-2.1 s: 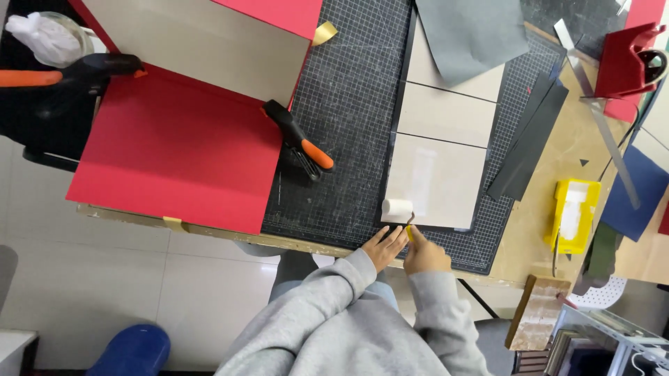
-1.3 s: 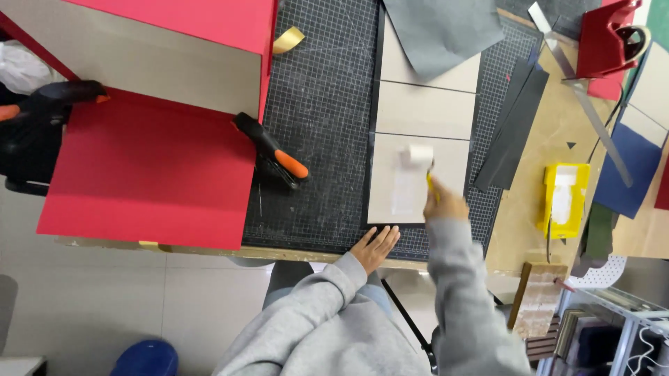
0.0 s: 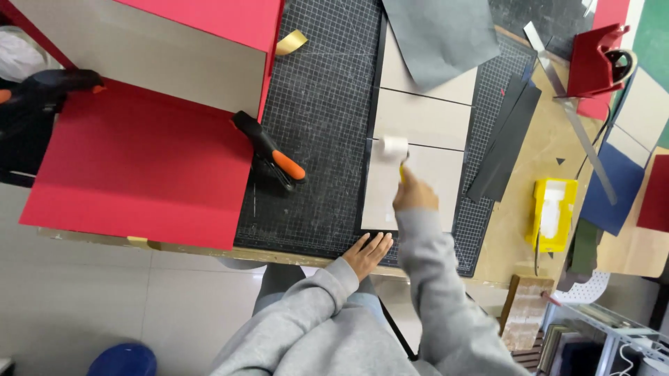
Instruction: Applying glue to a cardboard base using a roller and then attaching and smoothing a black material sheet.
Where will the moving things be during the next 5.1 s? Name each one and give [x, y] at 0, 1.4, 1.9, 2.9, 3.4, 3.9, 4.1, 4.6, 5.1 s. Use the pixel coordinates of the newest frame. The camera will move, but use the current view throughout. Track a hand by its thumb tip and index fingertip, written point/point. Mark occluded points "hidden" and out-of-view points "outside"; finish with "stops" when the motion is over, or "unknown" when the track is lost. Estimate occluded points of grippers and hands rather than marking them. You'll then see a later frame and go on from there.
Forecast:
small glue roller with yellow handle: [402, 162] [405, 133] [417, 130] [441, 144] [462, 145] [415, 133] [402, 132] [454, 142] [414, 174]
right hand: [398, 183]/[400, 168] [429, 140]/[418, 133] [440, 138]/[429, 129] [464, 152]/[453, 144] [488, 157]/[475, 148] [436, 146]/[429, 137] [425, 144]/[415, 135] [479, 153]/[466, 143] [436, 184]/[428, 176]

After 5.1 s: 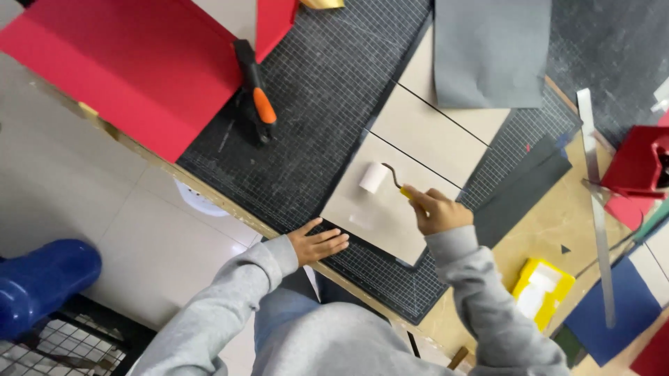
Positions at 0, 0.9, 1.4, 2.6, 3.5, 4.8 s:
small glue roller with yellow handle: [394, 183] [355, 208] [375, 167] [329, 243] [336, 264] [351, 238]
left hand: [328, 248]/[346, 244] [332, 254]/[341, 248] [328, 256]/[340, 249] [362, 162]/[367, 172] [357, 162]/[366, 170] [334, 162]/[363, 172]
right hand: [412, 202]/[407, 191] [341, 232]/[353, 217] [358, 189]/[372, 175] [308, 271]/[325, 252] [319, 292]/[337, 278] [369, 253]/[361, 239]

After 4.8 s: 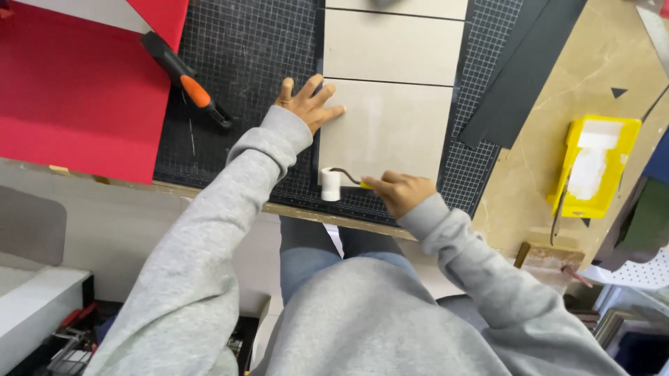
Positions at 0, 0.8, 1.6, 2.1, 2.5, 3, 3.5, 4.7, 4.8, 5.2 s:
small glue roller with yellow handle: [353, 183] [438, 183] [458, 181] [433, 183] [416, 181] [457, 133] [452, 128] [449, 204] [449, 188] [347, 184]
right hand: [377, 190]/[364, 180] [464, 193]/[452, 182] [485, 192]/[473, 180] [458, 193]/[447, 186] [439, 189]/[430, 183] [456, 164]/[466, 141] [447, 160]/[457, 140] [455, 237]/[458, 215] [465, 214]/[457, 200] [374, 196]/[356, 188]

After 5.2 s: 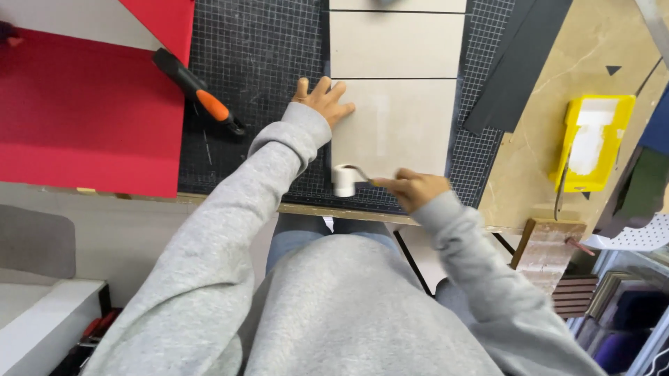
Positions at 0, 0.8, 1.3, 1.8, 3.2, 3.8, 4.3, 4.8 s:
small glue roller with yellow handle: [366, 181] [351, 182] [347, 205] [347, 193] [374, 186] [341, 145] [365, 179] [363, 157]
left hand: [321, 108]/[351, 107] [321, 114]/[354, 109] [329, 108]/[354, 111] [317, 117]/[350, 114] [315, 131]/[330, 111] [345, 221]/[352, 212] [346, 213]/[357, 181] [343, 209]/[356, 180]
right hand: [393, 190]/[375, 183] [349, 215]/[356, 187] [338, 238]/[350, 214] [341, 226]/[350, 202] [370, 219]/[380, 201] [345, 178]/[350, 159] [374, 210]/[377, 193] [366, 182]/[371, 167]

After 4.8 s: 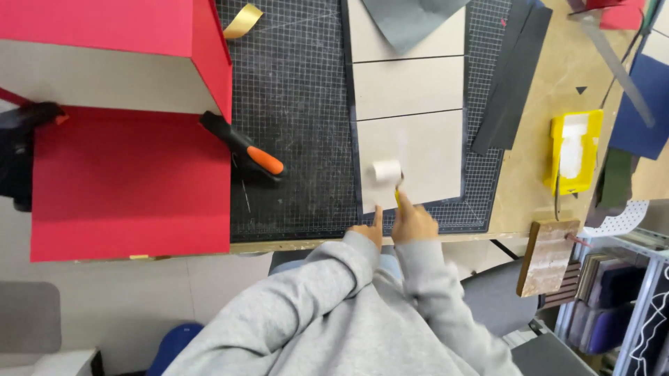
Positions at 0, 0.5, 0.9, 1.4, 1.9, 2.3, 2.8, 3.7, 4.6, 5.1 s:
small glue roller with yellow handle: [396, 187] [419, 156] [417, 167] [481, 101] [470, 104] [601, 180] [591, 189] stops
large black sheet: [410, 17] [410, 17] [410, 17] [410, 17] [410, 17] [410, 17] [410, 17] outside [582, 213] [542, 154]
left hand: [370, 236]/[378, 207] [366, 238]/[376, 208] [369, 238]/[376, 209] [368, 247]/[374, 209] [375, 243]/[369, 209] [390, 177]/[390, 175] [364, 34]/[360, 36] [330, 72]/[315, 65] [357, 62]/[308, 60] [403, 71]/[400, 89]
right hand: [398, 209]/[399, 194] [420, 178]/[422, 164] [417, 189]/[417, 174] [504, 106]/[486, 98] [485, 109]/[468, 100] [583, 194]/[597, 185] [650, 193]/outside outside [524, 188]/[519, 186] [527, 181]/[525, 172]

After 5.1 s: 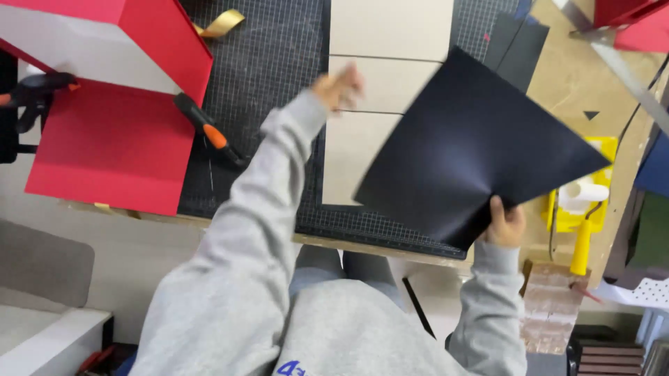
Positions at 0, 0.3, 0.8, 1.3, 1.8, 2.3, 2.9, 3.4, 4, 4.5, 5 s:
large black sheet: [476, 151] [425, 132] [396, 119] [393, 138] [404, 137] [426, 134] [408, 130] [403, 136] [396, 139] stops
left hand: [353, 63]/[360, 85] [340, 186]/[338, 162] [322, 178]/[318, 173] [331, 184]/[323, 180] [352, 204]/[344, 200] [307, 181]/[304, 164] [330, 184]/[325, 173] [325, 185]/[321, 177] stops
right hand: [497, 198]/[500, 190] [477, 160]/[482, 152] [447, 194]/[454, 194] [441, 200]/[450, 197] [516, 197]/[518, 179] [458, 194]/[468, 184] [450, 183]/[454, 168] [443, 194]/[454, 193] [437, 194]/[449, 194] stops

